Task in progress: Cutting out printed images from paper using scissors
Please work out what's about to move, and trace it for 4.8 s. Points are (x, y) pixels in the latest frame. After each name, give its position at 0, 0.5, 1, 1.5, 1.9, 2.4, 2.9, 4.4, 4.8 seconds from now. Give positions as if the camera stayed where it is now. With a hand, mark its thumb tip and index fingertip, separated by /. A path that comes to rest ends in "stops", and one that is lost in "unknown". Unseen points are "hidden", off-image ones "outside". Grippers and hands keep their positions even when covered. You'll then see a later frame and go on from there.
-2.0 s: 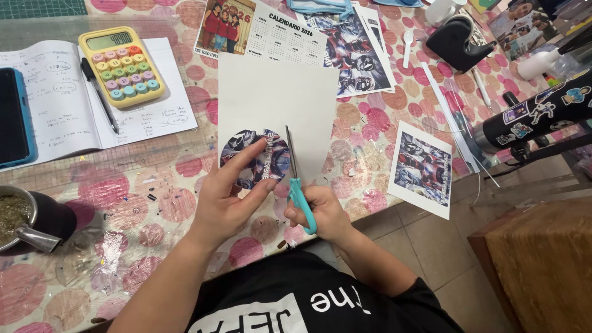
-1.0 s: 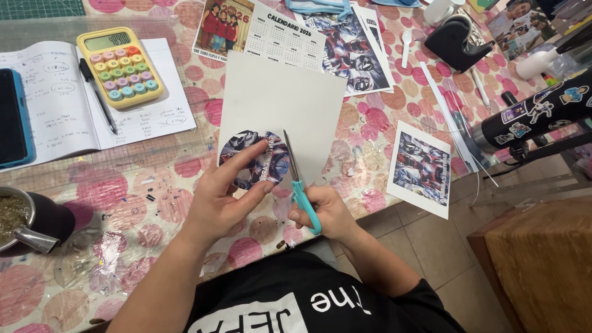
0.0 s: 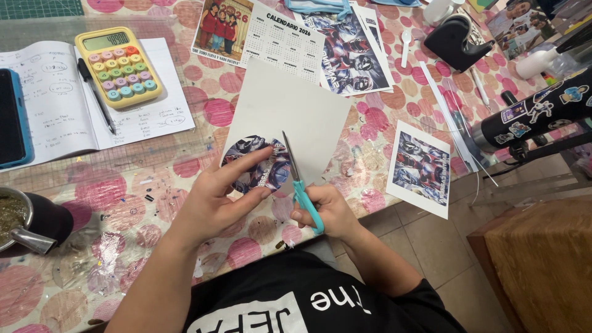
teal-handled scissors: (299, 184) (298, 186) (299, 187) (298, 188) (287, 181) (287, 180) (289, 177) (294, 179) (295, 179)
round printed picture: (257, 165) (256, 165) (254, 167) (253, 168) (246, 152) (245, 155) (249, 155) stops
plain white sheet: (287, 121) (288, 124) (288, 126) (289, 127) (289, 118) (289, 121) (293, 124) (296, 129) (298, 130)
left hand: (267, 194)/(269, 157) (265, 194)/(268, 157) (262, 195)/(267, 157) (259, 195)/(266, 158) (267, 180)/(259, 149) (263, 175)/(253, 143) (268, 176)/(258, 144) (266, 179)/(262, 147) (267, 181)/(264, 150)
right hand: (288, 214)/(295, 217) (288, 216)/(296, 219) (289, 218)/(298, 221) (289, 219)/(300, 223) (271, 211)/(279, 216) (272, 209)/(278, 213) (275, 207)/(279, 210) (283, 208)/(290, 215) (283, 210)/(292, 216)

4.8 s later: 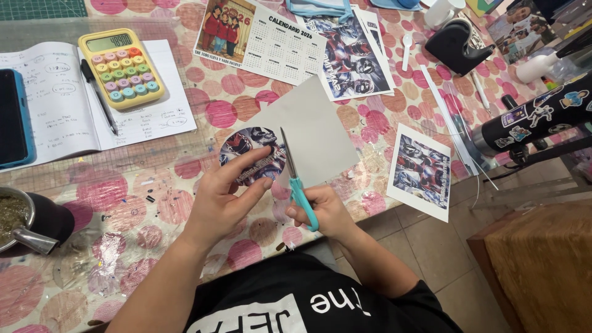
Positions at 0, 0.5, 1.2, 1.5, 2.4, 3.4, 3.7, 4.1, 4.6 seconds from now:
teal-handled scissors: (296, 181) (296, 182) (298, 182) (290, 181) (297, 177) (317, 180) (321, 179) (321, 174) (349, 182)
round printed picture: (253, 156) (253, 157) (253, 156) (249, 156) (257, 152) (288, 163) (296, 167) (294, 165) (302, 162)
plain white sheet: (300, 133) (300, 135) (301, 138) (299, 140) (303, 141) (338, 157) stops
left hand: (269, 184)/(266, 153) (269, 182)/(269, 151) (267, 180)/(267, 151) (267, 174)/(260, 145) (274, 172)/(267, 140) (302, 186)/(301, 158) (306, 187)/(307, 160) (305, 186)/(304, 156) (314, 183)/(313, 152)
right hand: (284, 212)/(293, 219) (285, 212)/(294, 220) (286, 214)/(294, 219) (276, 210)/(283, 217) (288, 206)/(290, 214) (314, 205)/(307, 216) (314, 205)/(310, 213) (314, 197)/(314, 208) (334, 214)/(321, 201)

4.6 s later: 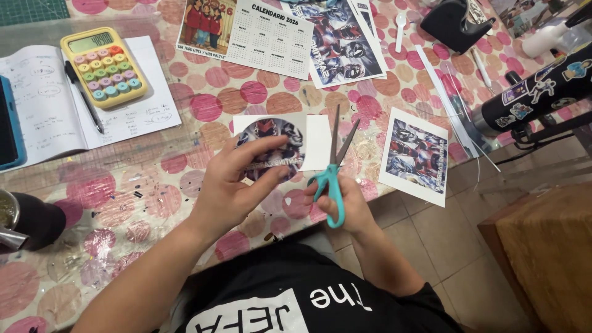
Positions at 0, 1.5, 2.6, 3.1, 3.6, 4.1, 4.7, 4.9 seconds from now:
round printed picture: (271, 151) (287, 150) stops
left hand: (285, 171)/(281, 140) (299, 173)/(298, 142) (300, 176)/(298, 142) (298, 174)/(299, 141) stops
right hand: (316, 202)/(306, 190) (300, 214)/(301, 203) (301, 208)/(303, 198) stops

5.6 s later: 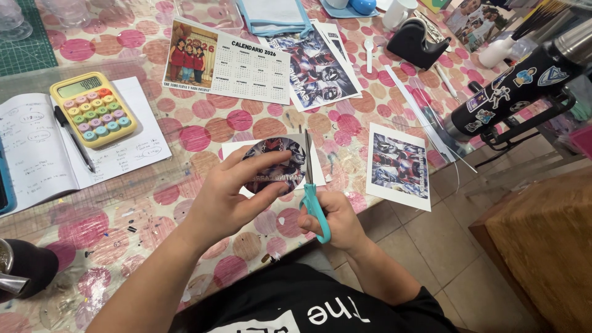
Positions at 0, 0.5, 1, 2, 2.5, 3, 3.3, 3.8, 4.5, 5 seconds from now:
round printed picture: (274, 166) (272, 167) (270, 168) (265, 171) (261, 173) (264, 166) (271, 151) (273, 158) stops
left hand: (284, 188)/(286, 157) (281, 189)/(284, 156) (279, 191)/(284, 156) (272, 194)/(285, 162) (266, 196)/(281, 163) (267, 193)/(277, 155) (286, 184)/(288, 162) (284, 189)/(289, 162) (279, 189)/(285, 161) (276, 189)/(287, 162)

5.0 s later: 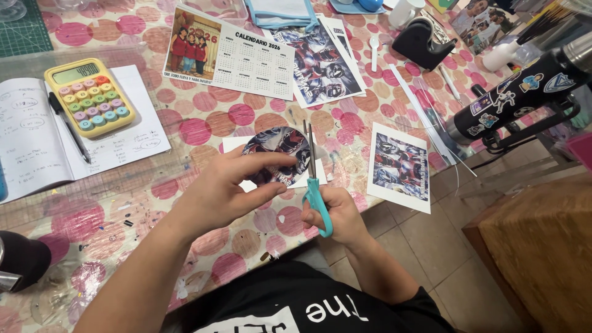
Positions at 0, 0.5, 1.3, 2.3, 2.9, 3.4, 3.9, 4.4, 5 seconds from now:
round printed picture: (277, 156) (273, 158) (272, 163) (273, 155) (276, 161) (273, 162) (269, 165) (272, 168) (268, 170)
left hand: (283, 189)/(295, 161) (278, 187)/(290, 159) (270, 193)/(286, 166) (284, 188)/(290, 165) (284, 189)/(293, 155) (277, 191)/(290, 156) (276, 192)/(292, 160) (276, 197)/(293, 162) (270, 200)/(290, 168)

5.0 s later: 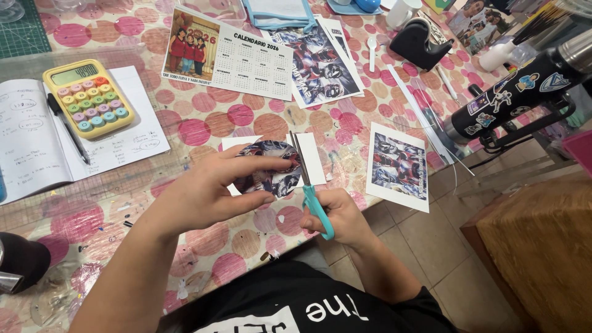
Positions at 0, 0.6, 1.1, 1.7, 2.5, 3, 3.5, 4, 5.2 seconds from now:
teal-handled scissors: (308, 188) (307, 189) (305, 191) (303, 194) (302, 196) (302, 197) (310, 174) (349, 147) (358, 146)
round printed picture: (267, 170) (265, 174) (262, 176) (256, 178) (252, 183) (252, 184) (253, 179) (235, 149) (198, 164)
plain white sheet: (311, 162) (311, 162) (311, 162) (311, 162) (311, 162) (311, 162) (311, 162) (311, 162) (284, 159)
left hand: (269, 200)/(288, 167) (268, 204)/(288, 171) (265, 205)/(285, 175) (257, 207)/(280, 177) (252, 211)/(278, 182) (252, 213)/(279, 184) (255, 205)/(279, 176) (246, 172)/(244, 147) (252, 180)/(221, 135)
right hand: (302, 222)/(307, 223) (300, 224)/(306, 223) (297, 227)/(317, 224) (297, 229)/(312, 228) (297, 234)/(315, 229) (297, 234)/(319, 229) (311, 199)/(312, 216) (335, 173)/(331, 173) (326, 143)/(307, 126)

